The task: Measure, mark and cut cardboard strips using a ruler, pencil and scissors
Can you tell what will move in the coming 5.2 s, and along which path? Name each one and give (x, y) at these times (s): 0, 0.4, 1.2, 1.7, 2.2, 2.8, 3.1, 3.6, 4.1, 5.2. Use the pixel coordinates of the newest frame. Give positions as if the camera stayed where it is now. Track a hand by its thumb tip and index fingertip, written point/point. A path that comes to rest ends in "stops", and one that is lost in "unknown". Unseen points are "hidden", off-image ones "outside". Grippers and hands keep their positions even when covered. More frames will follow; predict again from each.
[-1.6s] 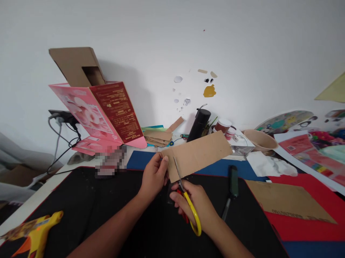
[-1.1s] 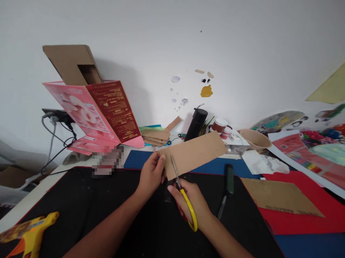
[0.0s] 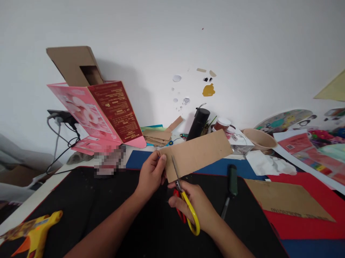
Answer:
long brown cardboard strip: (196, 154) (197, 156) (202, 152) (206, 153) (201, 157) (205, 157) (205, 157) (207, 157) (200, 154) (123, 128)
scissors with yellow and red handles: (183, 196) (184, 196) (186, 191) (186, 192) (184, 194) (186, 194) (185, 193) (183, 193) (181, 195) (191, 185)
left hand: (168, 153)/(165, 163) (170, 154)/(167, 164) (175, 160)/(173, 172) (174, 159)/(170, 171) (175, 161)/(172, 172) (176, 161)/(172, 173) (176, 161)/(172, 172) (176, 161)/(170, 173) (154, 149)/(162, 152) (124, 130)/(123, 136)
right hand: (165, 199)/(168, 190) (167, 192)/(168, 191) (171, 183)/(174, 192) (171, 185)/(178, 195) (168, 192)/(172, 194) (167, 189)/(175, 195) (167, 187)/(177, 197) (169, 187)/(174, 195) (170, 193)/(173, 196) (177, 179)/(177, 184)

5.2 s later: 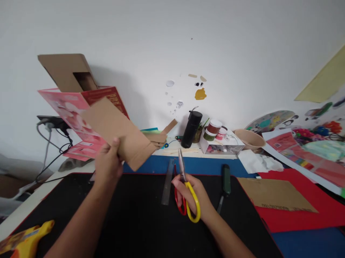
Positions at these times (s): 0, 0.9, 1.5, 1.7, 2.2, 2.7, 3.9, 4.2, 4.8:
long brown cardboard strip: (118, 133) (132, 143) (130, 144) (127, 144) (137, 150) (140, 150) (141, 153) stops
scissors with yellow and red handles: (185, 186) (174, 195) (176, 192) (176, 194) (181, 189) (183, 186) stops
left hand: (118, 135)/(118, 140) (146, 147)/(142, 146) (148, 148)/(146, 149) (146, 147)/(145, 149) (157, 155)/(155, 154) (160, 156)/(158, 155) (162, 158)/(160, 158) stops
right hand: (172, 180)/(173, 186) (165, 205)/(159, 188) (166, 204)/(160, 186) (167, 202)/(160, 184) (170, 183)/(166, 183) (173, 180)/(169, 180) (174, 177)/(171, 183) (174, 178)/(171, 183) (174, 177)/(174, 187)

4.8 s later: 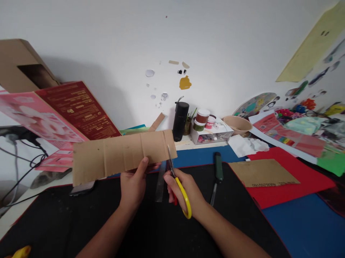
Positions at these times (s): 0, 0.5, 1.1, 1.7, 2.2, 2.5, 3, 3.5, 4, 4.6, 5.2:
long brown cardboard strip: (125, 155) (125, 155) (127, 156) (129, 157) (129, 157) (130, 157) (129, 158) (127, 157) (127, 159) (123, 164) (122, 165)
left hand: (150, 157)/(148, 157) (151, 158)/(149, 158) (151, 158)/(150, 159) (152, 159)/(151, 160) (152, 159)/(151, 161) (152, 159)/(152, 161) (152, 159)/(151, 161) (151, 158)/(150, 160) (152, 159)/(151, 160) (155, 159)/(155, 162) (155, 159)/(155, 162)
right hand: (164, 174)/(166, 184) (163, 174)/(167, 183) (163, 173)/(169, 183) (165, 173)/(170, 184) (167, 175)/(169, 184) (167, 175)/(168, 184) (162, 175)/(168, 184) (159, 184)/(165, 179) (161, 176)/(167, 184) (161, 180)/(162, 185) (164, 180)/(164, 187)

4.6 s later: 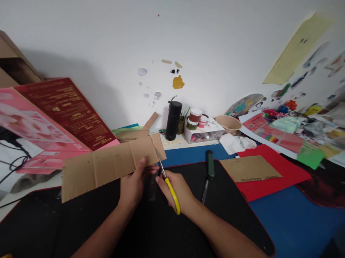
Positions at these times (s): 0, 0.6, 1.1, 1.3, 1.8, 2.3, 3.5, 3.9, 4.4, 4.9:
long brown cardboard strip: (114, 163) (113, 165) (111, 163) (111, 164) (109, 163) (115, 165) (101, 161) (109, 159) (106, 162) (91, 167)
scissors with yellow and red handles: (167, 180) (166, 180) (166, 180) (166, 180) (165, 180) (167, 177) (175, 170) (173, 171) (170, 174) (164, 177)
small cardboard offcut: hidden (159, 147) (158, 147) (158, 147) (157, 146) (159, 147) (172, 137) (168, 143) (161, 145) (155, 151)
left hand: (147, 158)/(148, 161) (147, 158)/(148, 161) (147, 157)/(147, 159) (147, 158)/(148, 160) (146, 157)/(148, 162) (149, 161)/(149, 166) (135, 153)/(136, 155) (140, 155)/(139, 157) (139, 156)/(138, 159) (127, 154)/(131, 160)
right hand: (154, 179)/(155, 184) (157, 179)/(157, 186) (156, 178)/(158, 186) (154, 178)/(158, 185) (149, 181)/(155, 184) (153, 175)/(158, 183) (169, 159)/(167, 171) (168, 159)/(163, 173) (166, 162)/(159, 175) (158, 161)/(155, 178)

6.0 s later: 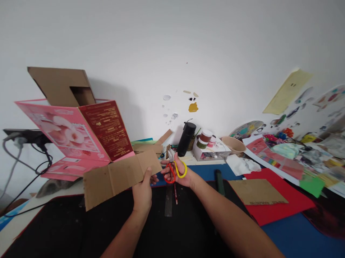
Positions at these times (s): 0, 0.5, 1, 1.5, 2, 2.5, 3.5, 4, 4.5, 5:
long brown cardboard strip: (122, 175) (122, 175) (121, 174) (120, 174) (120, 174) (120, 175) (124, 180) (126, 182) stops
scissors with yellow and red handles: (174, 165) (172, 165) (179, 193) (203, 184) (195, 192) (195, 204) stops
left hand: (152, 166)/(152, 173) (151, 166)/(151, 173) (153, 168)/(153, 175) (154, 168)/(154, 175) (155, 168)/(155, 175) (155, 168)/(155, 175) (156, 169)/(157, 179) (158, 168)/(158, 179) stops
right hand: (175, 151)/(162, 163) (177, 152)/(161, 164) (173, 185)/(164, 195) (193, 182)/(192, 183) (193, 200)/(195, 190) (195, 202)/(197, 200) (183, 130)/(189, 130) (185, 134)/(192, 133) (184, 132)/(190, 132) (181, 130)/(187, 129)

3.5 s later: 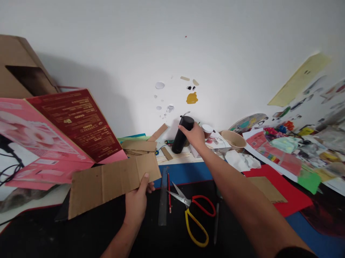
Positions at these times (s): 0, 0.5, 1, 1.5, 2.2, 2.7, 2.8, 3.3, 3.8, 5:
long brown cardboard strip: (114, 181) (116, 182) (116, 183) (117, 183) (118, 182) (127, 176) (128, 174) (146, 170) (148, 228) (148, 228)
left hand: (148, 173)/(149, 184) (149, 173)/(150, 184) (150, 173)/(151, 184) (151, 174)/(152, 185) (152, 173)/(153, 186) (156, 174)/(156, 185) (157, 174)/(157, 185) (181, 194)/(178, 209) (195, 147)/(189, 124) (185, 133)/(190, 125)
right hand: (179, 126)/(187, 125) (182, 130)/(189, 129) (181, 128)/(188, 127) (178, 126)/(184, 124) (177, 124)/(183, 124) (181, 131)/(187, 126) (187, 138)/(190, 134) (179, 176)/(175, 183) (184, 167)/(183, 169) (174, 139)/(182, 132)

